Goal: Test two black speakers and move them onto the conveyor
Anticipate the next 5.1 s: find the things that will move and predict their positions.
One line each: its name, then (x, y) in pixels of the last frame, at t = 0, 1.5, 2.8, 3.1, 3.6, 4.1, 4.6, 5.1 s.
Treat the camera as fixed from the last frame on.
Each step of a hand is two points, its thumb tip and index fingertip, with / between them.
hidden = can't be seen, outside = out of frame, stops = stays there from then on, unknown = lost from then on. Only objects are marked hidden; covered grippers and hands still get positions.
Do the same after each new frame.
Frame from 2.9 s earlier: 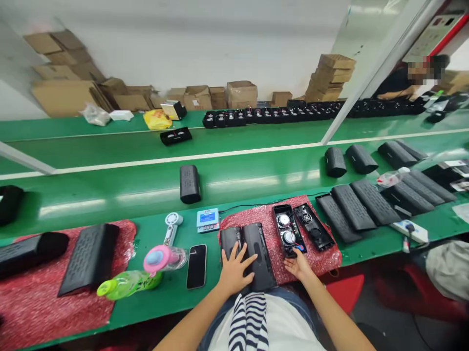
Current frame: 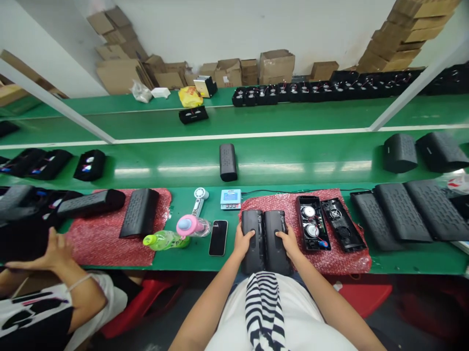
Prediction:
left hand: (252, 231)/(243, 221) (252, 231)/(243, 220) (252, 231)/(243, 221) (252, 231)/(243, 222) (253, 237)/(242, 221) stops
right hand: (278, 232)/(281, 221) (278, 232)/(280, 221) (278, 232)/(281, 221) (278, 232)/(281, 222) (279, 237)/(280, 220) (280, 241)/(281, 220) stops

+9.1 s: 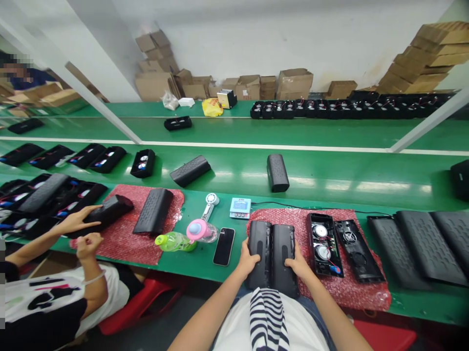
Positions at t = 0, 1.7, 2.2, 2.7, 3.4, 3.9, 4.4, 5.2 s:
black speaker: (259, 254) (259, 254) (260, 254) (255, 254) (243, 260) (241, 265) (247, 181) (260, 166)
black speaker: (284, 258) (285, 258) (286, 259) (288, 261) hidden hidden (352, 205) (334, 170)
left hand: (258, 258)/(249, 238) (258, 257)/(249, 238) (259, 256)/(248, 238) (261, 257)/(244, 236) (240, 255)/(254, 259) (250, 254)/(265, 262) (248, 179)/(237, 172) (264, 174)/(264, 160)
right hand: (287, 262)/(289, 237) (287, 262)/(292, 238) (283, 261)/(296, 240) (281, 262)/(303, 244) unknown

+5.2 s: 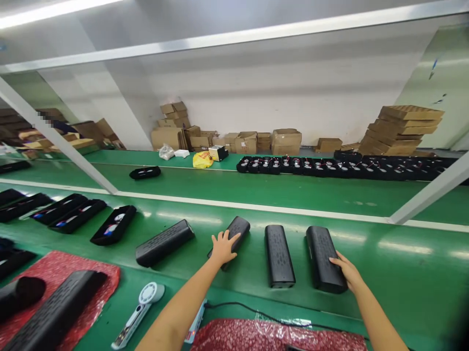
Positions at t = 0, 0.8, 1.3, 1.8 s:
black speaker: (325, 258) (327, 272) hidden hidden
left hand: (235, 254)/(237, 233) outside/(217, 347) outside outside

